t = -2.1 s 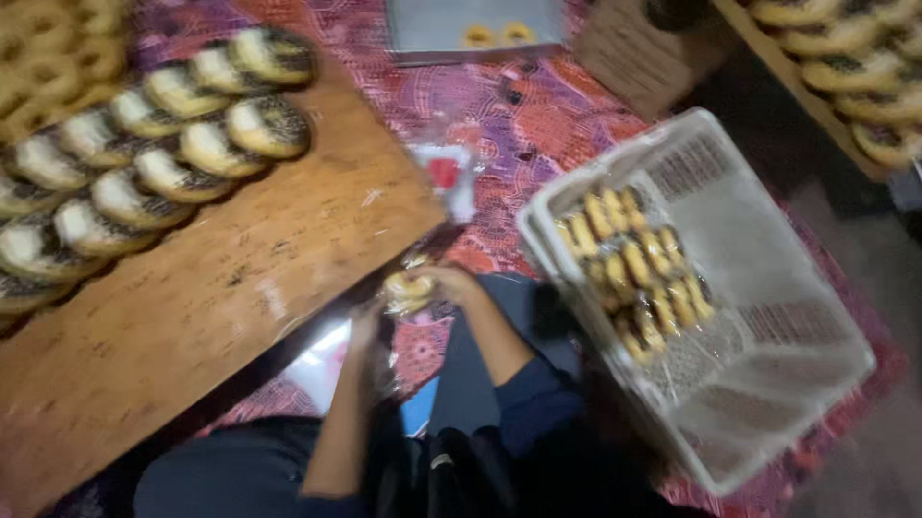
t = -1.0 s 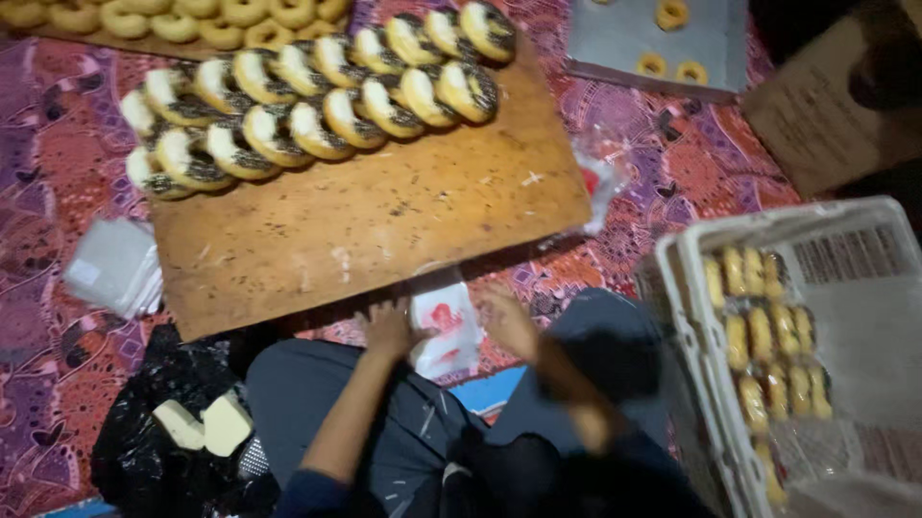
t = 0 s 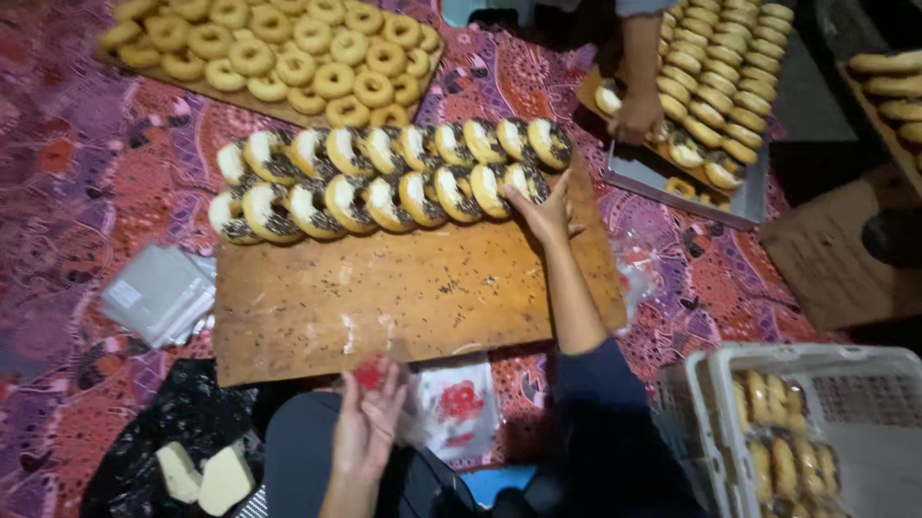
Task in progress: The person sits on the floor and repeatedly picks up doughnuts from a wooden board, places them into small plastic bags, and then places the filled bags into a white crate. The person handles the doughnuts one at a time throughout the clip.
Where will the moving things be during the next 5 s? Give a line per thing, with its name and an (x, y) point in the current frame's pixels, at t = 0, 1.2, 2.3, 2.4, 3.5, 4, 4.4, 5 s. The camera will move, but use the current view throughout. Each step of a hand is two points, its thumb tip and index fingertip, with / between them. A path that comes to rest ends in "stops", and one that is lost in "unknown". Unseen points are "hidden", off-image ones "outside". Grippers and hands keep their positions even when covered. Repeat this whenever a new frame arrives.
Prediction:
doughnut with chocolate sprinkles and cream: (524, 187) (515, 445) (477, 445) (484, 464) (332, 446) (534, 365) (545, 364) (545, 364)
clear plastic bag with red logo: (377, 388) (442, 386) (474, 446) (482, 455) (336, 447) (535, 364) (545, 364) (545, 364)
clear plastic bag with red logo: hidden hidden hidden hidden hidden (460, 400) (470, 407) (374, 411)
left hand: (339, 375)/(367, 359) (443, 376)/(433, 355) (463, 417)/(444, 390) (466, 429)/(461, 401) (314, 495)/(314, 493) (452, 413)/(435, 374) (451, 410)/(439, 360) (338, 396)/(365, 381)
right hand: (510, 192)/(575, 168) (493, 449)/(595, 363) (498, 417)/(495, 396) (505, 417)/(498, 404) (387, 445)/(386, 444) (533, 350)/(538, 339) (438, 380)/(436, 355) (496, 193)/(558, 162)

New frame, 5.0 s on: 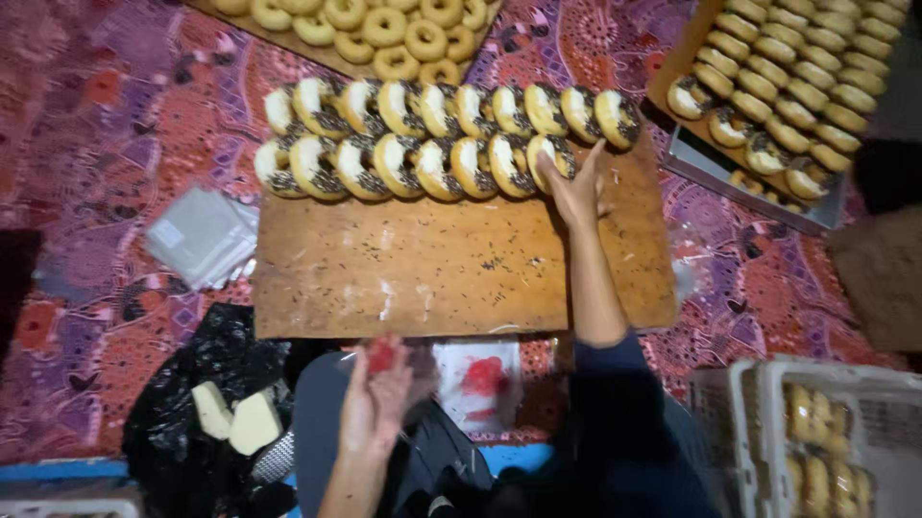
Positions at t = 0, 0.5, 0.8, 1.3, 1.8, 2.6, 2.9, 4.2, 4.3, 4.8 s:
doughnut with chocolate sprinkles and cream: (550, 163) (569, 269) (536, 386) (534, 415) (459, 369) (431, 476) (421, 514) (587, 343) stops
clear plastic bag with red logo: (389, 368) (408, 347) (459, 351) (480, 381) (461, 379) (431, 479) (421, 515) (587, 343) stops
clear plastic bag with red logo: (480, 381) (480, 381) (480, 381) (480, 381) (480, 381) (480, 381) (480, 381) (482, 386) (479, 375) (386, 365)
left hand: (357, 349)/(383, 338) (373, 336)/(398, 319) (417, 329)/(443, 319) (484, 383)/(472, 337) (475, 375)/(500, 363) outside (386, 483)/(412, 467) (467, 369)/(456, 334) (464, 358)/(432, 332) (347, 351)/(379, 335)
right hand: (536, 163)/(604, 137) (537, 286)/(630, 258) (518, 401)/(631, 331) (518, 439)/(626, 371) (522, 424)/(576, 385) outside/(502, 488) (453, 469)/(436, 465) (460, 353)/(458, 328) (459, 365)/(459, 356) (501, 176)/(574, 146)

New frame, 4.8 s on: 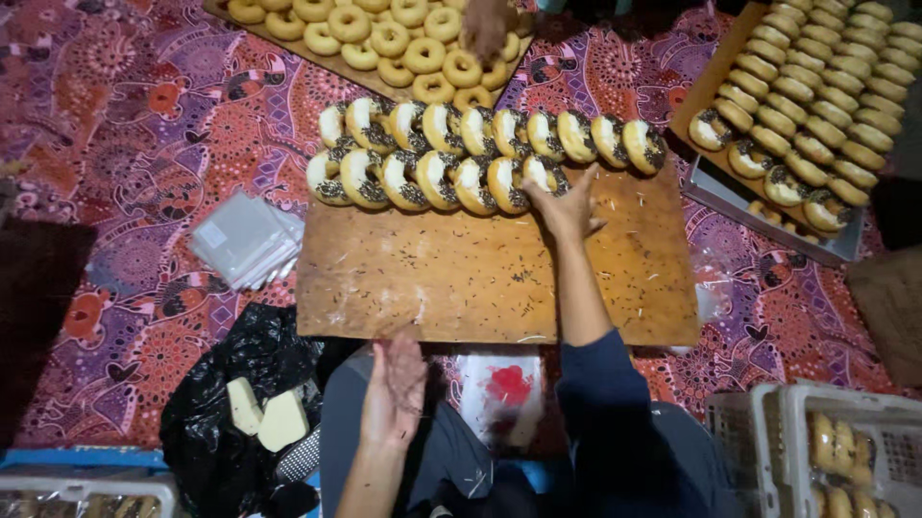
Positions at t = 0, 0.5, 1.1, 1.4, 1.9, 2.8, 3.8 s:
doughnut with chocolate sprinkles and cream: (599, 356) (599, 356) (599, 356) (599, 356) (599, 356) (599, 356) outside
doughnut with chocolate sprinkles and cream: (543, 181) (567, 268) (525, 373) (536, 392) outside (367, 443) (654, 507)
clear plastic bag with red logo: (599, 356) (599, 356) (599, 356) (599, 356) (599, 356) (599, 356) outside
clear plastic bag with red logo: (403, 367) (437, 345) (517, 366) (527, 391) (537, 506) (367, 446) (651, 505)
left hand: (369, 350)/(399, 337) (410, 339)/(442, 321) (518, 367)/(525, 357) (511, 378)/(502, 360) (519, 510)/(528, 495) (344, 475)/(342, 471) (534, 458)/(547, 436)
right hand: (523, 190)/(593, 164) (541, 296)/(630, 252) (536, 426)/(630, 357) (568, 408)/(568, 389) (611, 435)/(620, 429) (406, 441)/(407, 438) outside/(710, 501)

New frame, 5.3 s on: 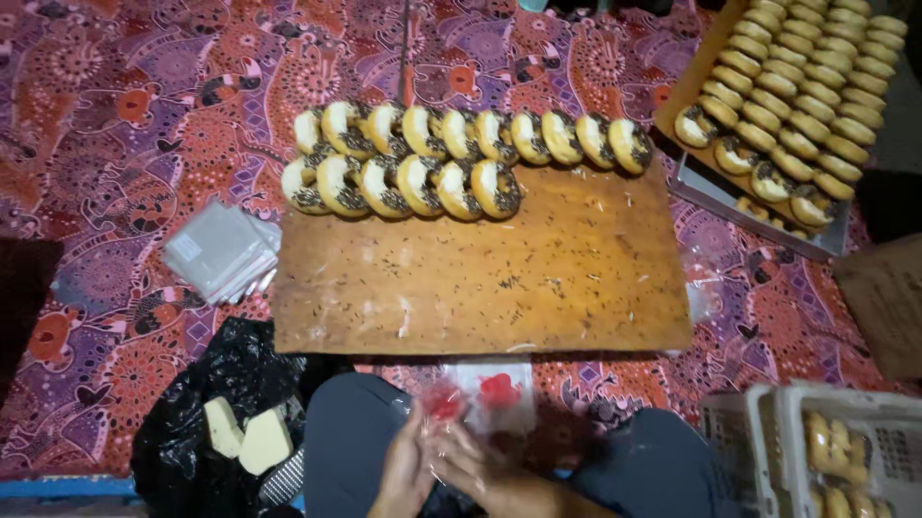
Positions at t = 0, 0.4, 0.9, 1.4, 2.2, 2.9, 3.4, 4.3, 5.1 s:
doughnut with chocolate sprinkles and cream: (496, 189) (519, 207) (553, 316) (503, 427) outside (391, 452) (575, 374) hidden (597, 435)
doughnut with chocolate sprinkles and cream: (458, 190) (458, 190) (458, 190) (458, 190) (458, 190) (458, 190) (458, 190) (458, 190) (534, 345)
clear plastic bag with red logo: (442, 413) (383, 378) (431, 356) (491, 399) outside (391, 447) (575, 371) hidden (597, 435)
clear plastic bag with red logo: (497, 391) (497, 391) (497, 391) (497, 391) (497, 391) (497, 391) (497, 391) (359, 391) (432, 363)
left hand: (416, 400)/(426, 385) (352, 371)/(384, 356) (398, 354)/(422, 338) (478, 381)/(496, 368) outside (358, 488)/(357, 483) (488, 401)/(466, 357) (334, 370)/(359, 354) (402, 347)/(425, 332)
right hand: (491, 407)/(480, 374) (498, 230)/(558, 179) (526, 341)/(611, 275) (498, 450)/(596, 383) (583, 483)/(575, 441) (434, 457)/(433, 447) (573, 367)/(586, 359) (470, 249)/(501, 208) (506, 356)/(600, 291)

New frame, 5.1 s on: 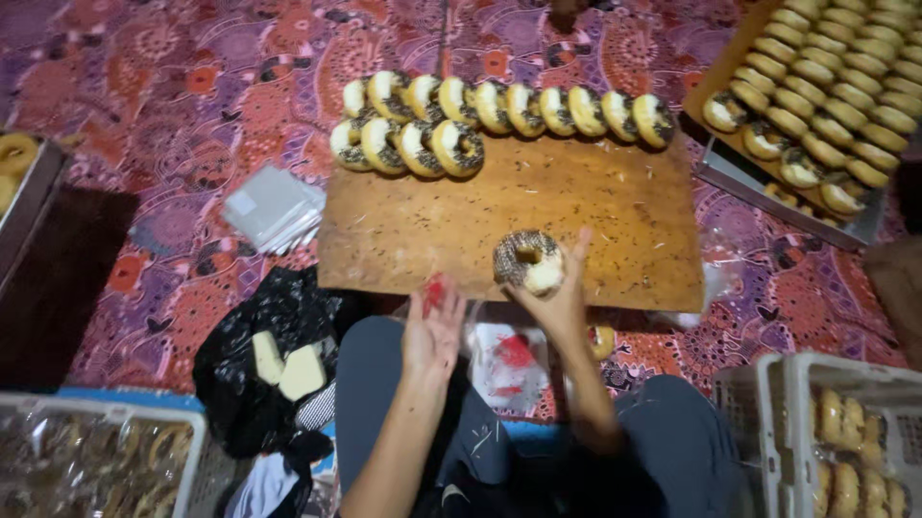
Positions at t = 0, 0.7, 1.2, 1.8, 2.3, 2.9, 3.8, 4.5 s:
doughnut with chocolate sprinkles and cream: (529, 265) (547, 387) (562, 388) (590, 401) (560, 354) (534, 385) (489, 491) (494, 358)
clear plastic bag with red logo: (438, 307) (455, 340) (507, 352) (507, 356) (544, 339) (530, 387) (488, 495) (494, 358)
left hand: (410, 294)/(432, 281) (429, 316)/(450, 304) (498, 342)/(511, 319) (495, 333)/(501, 319) (526, 331)/(546, 318) (501, 348)/(513, 339) (462, 435)/(495, 431) (457, 404)/(448, 371)
right hand: (505, 289)/(592, 228) (536, 416)/(662, 367) (555, 416)/(671, 351) (578, 415)/(717, 379) (545, 386)/(645, 329) (544, 351)/(542, 343) (495, 464)/(484, 442) (524, 356)/(527, 348)

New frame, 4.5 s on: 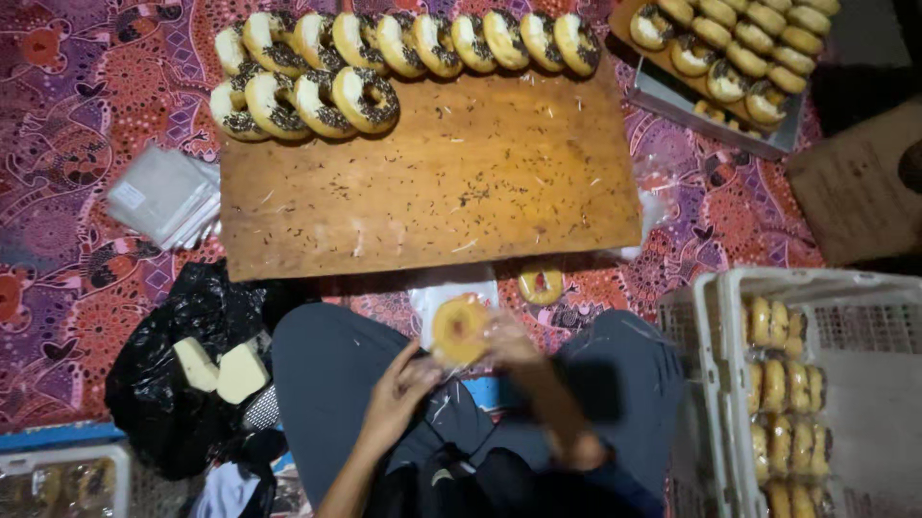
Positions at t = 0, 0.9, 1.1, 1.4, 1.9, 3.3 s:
doughnut with chocolate sprinkles and cream: (462, 329) (559, 290) stops
doughnut with chocolate sprinkles and cream: (366, 99) (366, 99) (366, 99) (395, 148) (439, 241) outside
clear plastic bag with red logo: (462, 329) (559, 290) stops
clear plastic bag with red logo: (449, 298) (434, 329) (260, 336) (275, 328) (361, 281) (509, 514)
left hand: (427, 380)/(415, 346) (394, 327)/(377, 316) (244, 326)/(271, 309) (255, 329)/(280, 313) (330, 276)/(357, 261) (518, 503)/(516, 495)
right hand: (494, 323)/(496, 314) (427, 325)/(431, 308) (378, 187)/(416, 136) (379, 176)/(430, 101) (432, 272)/(521, 183) (590, 414)/(582, 344)

